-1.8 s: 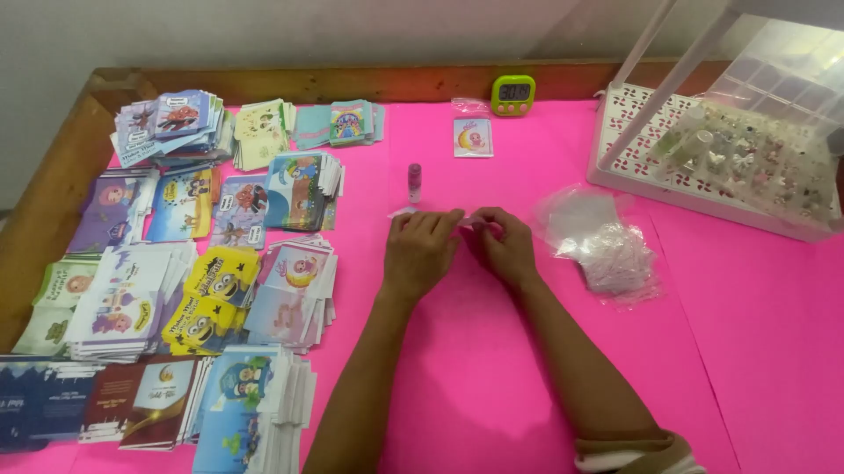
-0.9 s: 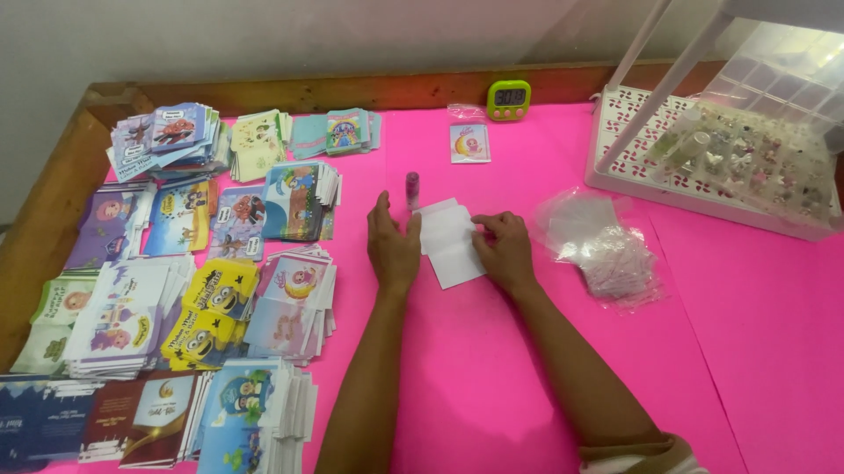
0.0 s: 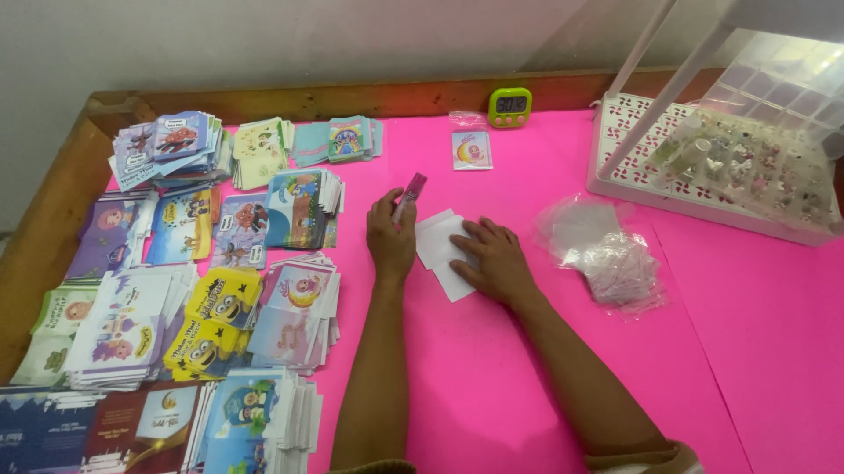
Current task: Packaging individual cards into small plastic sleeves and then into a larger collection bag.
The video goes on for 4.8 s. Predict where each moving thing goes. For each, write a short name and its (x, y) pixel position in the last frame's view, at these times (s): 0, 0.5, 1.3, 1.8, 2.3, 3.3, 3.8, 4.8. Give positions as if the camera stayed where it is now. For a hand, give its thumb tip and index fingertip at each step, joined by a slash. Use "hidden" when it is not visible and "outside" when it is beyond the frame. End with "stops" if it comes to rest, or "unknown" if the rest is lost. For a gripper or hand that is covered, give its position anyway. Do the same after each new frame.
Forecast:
paper envelope card with moon cartoon: (444, 253) (447, 262) (449, 262) (446, 261) (442, 260) (459, 245) stops
purple glue stick: (410, 195) (422, 205) (442, 205) (430, 215) (413, 225) (436, 234) (440, 232) (431, 198)
left hand: (411, 205)/(403, 192) (424, 210)/(413, 189) (438, 213)/(444, 187) (426, 220)/(432, 198) (408, 226)/(415, 205) (439, 239)/(440, 214) (442, 235)/(448, 214) (430, 206)/(432, 186)
right hand: (455, 263)/(453, 239) (453, 269)/(451, 245) (451, 268)/(448, 245) (453, 267)/(447, 244) (452, 266)/(448, 244) (462, 249)/(473, 228) stops

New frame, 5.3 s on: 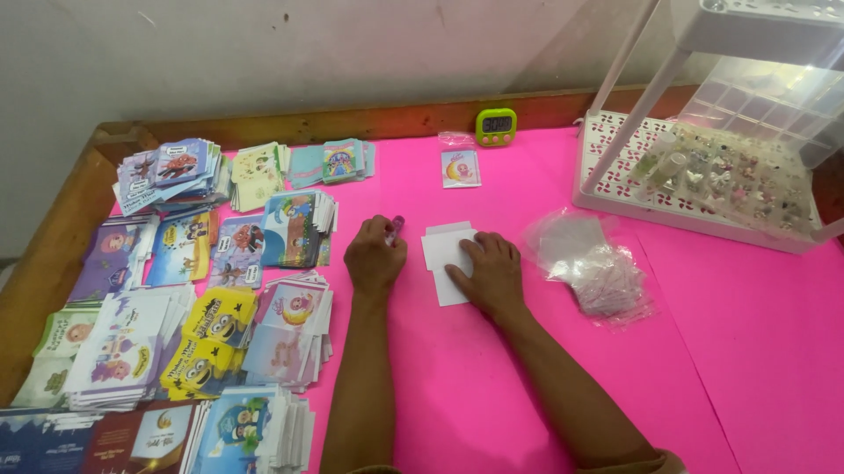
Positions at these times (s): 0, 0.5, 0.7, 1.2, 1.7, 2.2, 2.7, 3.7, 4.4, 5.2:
purple glue stick: (394, 230) (388, 209) (401, 215) stops
left hand: (394, 243)/(390, 233) (398, 218)/(365, 195) (405, 225)/(382, 195) (390, 255)/(398, 254) (419, 266)/(421, 262) (427, 266)/(431, 261) (426, 263)/(427, 243) (426, 261)/(431, 266) (428, 263)/(433, 255) (429, 270)/(433, 243)
right hand: (451, 264)/(463, 244) (452, 264)/(463, 245) (452, 264)/(464, 245) (452, 266)/(462, 245) (452, 263)/(462, 245) (452, 264)/(463, 245) (452, 265)/(462, 244) (448, 268)/(451, 218) (450, 267)/(452, 236) (447, 271)/(451, 241)

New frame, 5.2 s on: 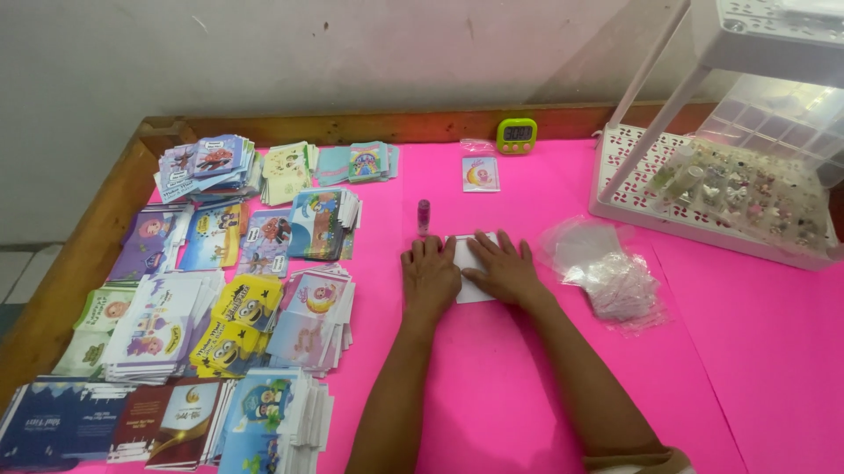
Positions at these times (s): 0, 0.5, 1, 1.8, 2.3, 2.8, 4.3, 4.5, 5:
paper envelope card with moon cartoon: (471, 267) (476, 268) (470, 261) (472, 246) (472, 248) (469, 247) (469, 263) stops
right hand: (464, 270)/(469, 242) (482, 301)/(473, 250) (479, 275)/(470, 255) (479, 260)/(490, 219) (487, 263)/(479, 226) (492, 257)/(483, 224) (475, 257)/(471, 237) (475, 257)/(469, 242) (472, 257)/(476, 222)

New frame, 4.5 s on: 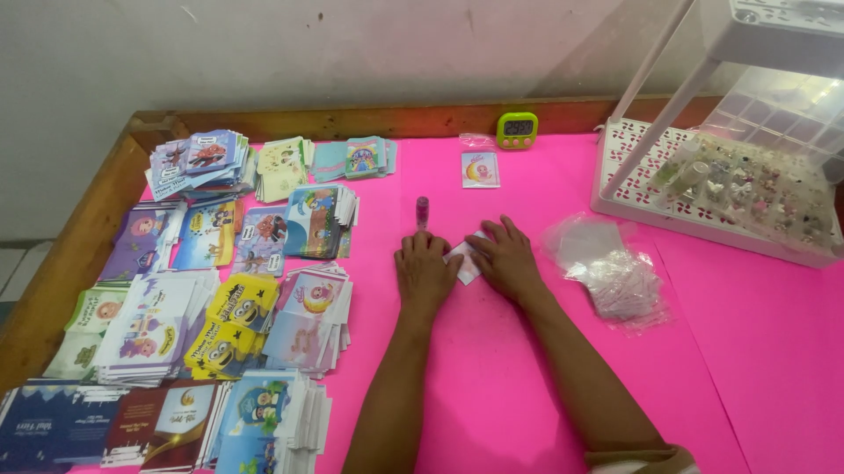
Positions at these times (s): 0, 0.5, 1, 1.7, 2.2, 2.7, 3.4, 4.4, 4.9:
paper envelope card with moon cartoon: (467, 259) (471, 258) (471, 229) (472, 240) (466, 239) (465, 240) (468, 249) (464, 243) (458, 224)
small clear plastic sleeve: hidden hidden hidden hidden hidden (559, 239) (480, 238) (481, 273) (477, 274)
left hand: (460, 259)/(446, 253) (459, 262)/(452, 245) (460, 244)/(463, 224) (471, 247)/(447, 218) (460, 256)/(456, 217) (460, 255)/(454, 216) (468, 244)/(463, 265) (468, 242)/(461, 260) (467, 252)/(464, 227)
right hand: (473, 254)/(468, 239) (471, 254)/(474, 219) (489, 243)/(484, 208) (493, 245)/(492, 208) (529, 251)/(527, 223) (525, 242)/(512, 222) (496, 242)/(493, 231) (492, 240)/(502, 215) (479, 252)/(480, 238)

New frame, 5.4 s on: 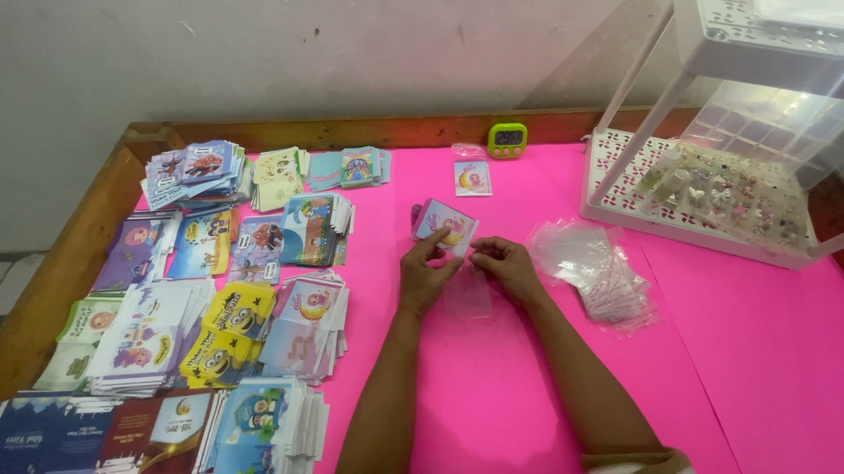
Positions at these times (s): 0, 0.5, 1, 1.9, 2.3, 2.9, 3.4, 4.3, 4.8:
paper envelope card with moon cartoon: (446, 228) (444, 229) (445, 231) (454, 245) (456, 246) (460, 250) (463, 259) (474, 275) (474, 274)
left hand: (462, 262)/(448, 227) (458, 259)/(444, 233) (457, 256)/(443, 236) (455, 262)/(452, 251) (450, 257)/(441, 223) (447, 252)/(443, 229) (436, 246)/(442, 233) (465, 260)/(462, 249) (465, 257)/(458, 243)

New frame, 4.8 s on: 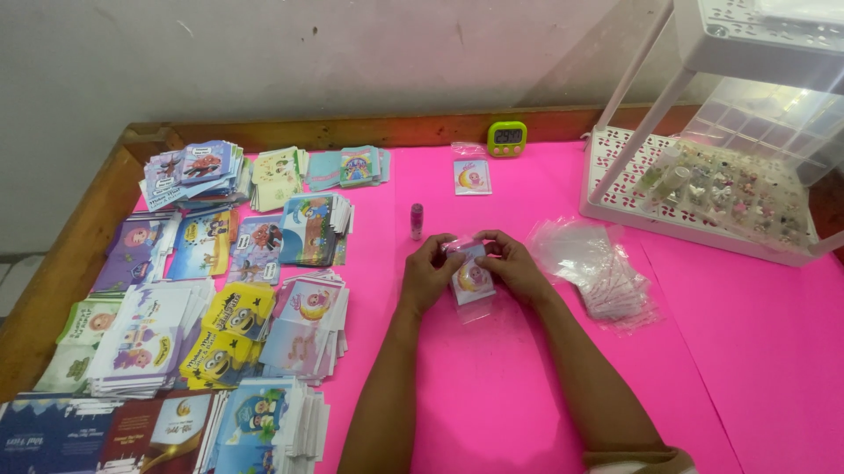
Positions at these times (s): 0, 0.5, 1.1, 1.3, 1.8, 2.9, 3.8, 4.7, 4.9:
paper envelope card with moon cartoon: (471, 274) (471, 278) (474, 281) (475, 281) (479, 286) (476, 276) (463, 247) (466, 200) (466, 186)
small clear plastic sleeve: (471, 279) (472, 281) (474, 279) (475, 279) (479, 282) (475, 272) (460, 241) (466, 195) (465, 182)
left hand: (462, 256)/(455, 242) (457, 251)/(454, 249) (462, 255)/(460, 250) (465, 259)/(462, 253) (467, 264)/(464, 254) (459, 258)/(459, 247) (453, 252)/(442, 225) (456, 258)/(458, 241) (456, 258)/(460, 242)
right hand: (473, 263)/(471, 236) (471, 267)/(472, 229) (474, 263)/(476, 230) (474, 263)/(476, 230) (473, 263)/(475, 231) (475, 259)/(473, 232) (478, 260)/(487, 228) (477, 224)/(475, 197) (467, 215)/(479, 190)

